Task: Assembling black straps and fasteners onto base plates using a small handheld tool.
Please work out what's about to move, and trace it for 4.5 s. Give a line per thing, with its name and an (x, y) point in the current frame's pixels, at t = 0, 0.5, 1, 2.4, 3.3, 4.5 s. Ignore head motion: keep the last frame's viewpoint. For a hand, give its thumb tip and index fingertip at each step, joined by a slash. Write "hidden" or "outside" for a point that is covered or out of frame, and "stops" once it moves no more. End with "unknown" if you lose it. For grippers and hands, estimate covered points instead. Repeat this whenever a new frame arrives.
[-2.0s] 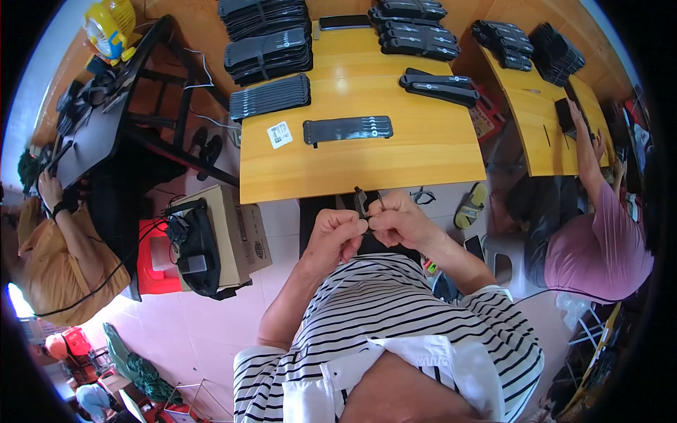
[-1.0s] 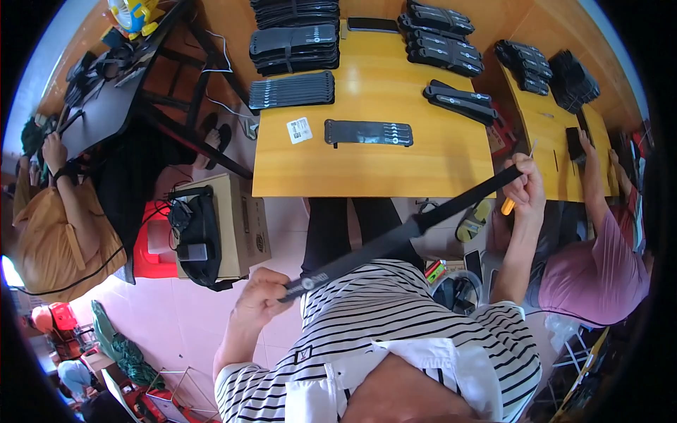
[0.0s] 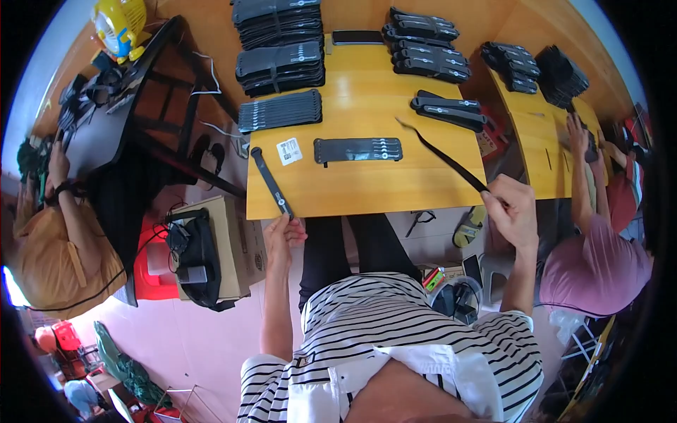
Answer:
black strap with white logo: (444, 158) (425, 166) stops
small orange-handled tool: (504, 204) (497, 201) (375, 77) (374, 131) (436, 198) (410, 195)
small tan comb-like strip: hidden hidden hidden (351, 120) (423, 163) (400, 187)
base plate filled with black straps: (279, 111) (279, 111) (279, 111) (277, 110) (337, 190) (355, 201)
left hand: (283, 213)/(294, 223) (250, 218)/(261, 228) (239, 206)/(245, 207) (246, 107)/(241, 113) (294, 193)/(296, 182) (316, 202)/(318, 199)
right hand: (486, 197)/(491, 201) (471, 196)/(468, 183) (370, 81)/(374, 84) (358, 134)/(357, 128) (425, 173)/(424, 173) (405, 194)/(406, 188)

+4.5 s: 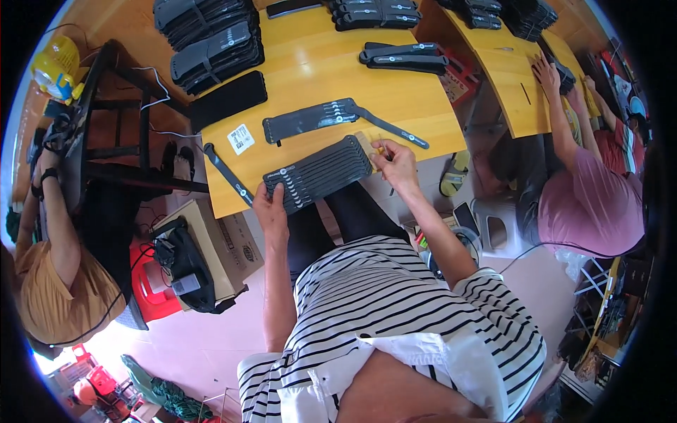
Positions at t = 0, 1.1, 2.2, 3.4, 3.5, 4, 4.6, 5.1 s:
small orange-handled tool: (379, 154) hidden (386, 152) (309, 189) (308, 190) (309, 190) (328, 117) (341, 68)
small tan comb-like strip: (366, 148) hidden (370, 150) (282, 193) (283, 193) (285, 195) (284, 200) (314, 66)
left hand: (281, 184)/(282, 180) (280, 184)/(281, 180) (258, 184)/(274, 177) (244, 191)/(276, 174) (245, 191)/(277, 174) (247, 192)/(279, 174) (249, 189)/(277, 174) (289, 195)/(285, 184)

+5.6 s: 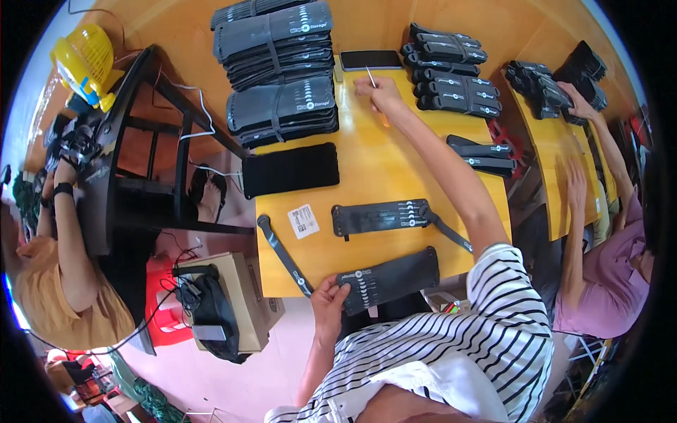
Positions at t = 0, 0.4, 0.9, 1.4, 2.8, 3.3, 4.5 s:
black strap with white logo: (452, 233) (452, 233) (452, 233) (452, 233) (460, 227) (458, 216) (491, 160)
small orange-handled tool: (379, 102) (467, 207) (446, 275) (356, 157) (442, 214) (467, 216) (526, 164)
base plate filled with black straps: (388, 280) (385, 272) (361, 263) (291, 163) stops
left hand: (348, 285)/(344, 274) (339, 282)/(334, 268) (304, 263)/(302, 254) (245, 158)/(242, 158) (373, 277)/(375, 274) (416, 231)/(410, 206) (422, 235)/(416, 205)
right hand: (361, 85)/(358, 86) (448, 214)/(442, 207) (420, 253)/(420, 251) (336, 156)/(339, 156) (441, 217)/(445, 218) (445, 209)/(445, 210) (489, 167)/(488, 167)

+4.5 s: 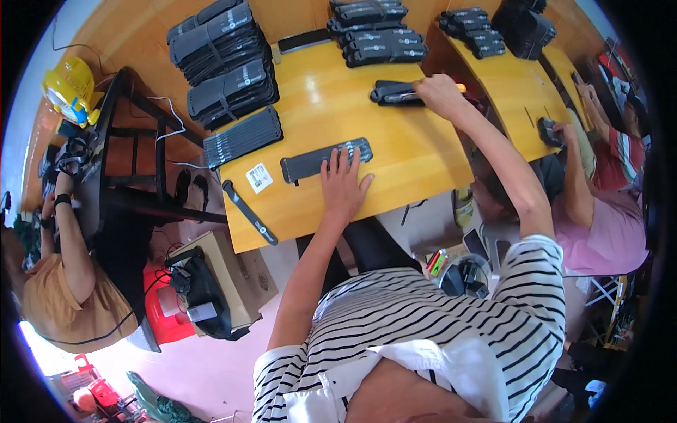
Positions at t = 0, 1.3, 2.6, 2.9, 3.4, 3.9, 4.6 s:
black strap with white logo: (415, 91) (348, 211) (330, 173) stops
small orange-handled tool: (455, 88) (413, 191) (380, 151) stops
left hand: (371, 177)/(357, 150) (323, 222)/(327, 219) (292, 177)/(287, 182) stops
right hand: (418, 99)/(418, 100) (396, 200)/(397, 205) (372, 158)/(378, 163) stops

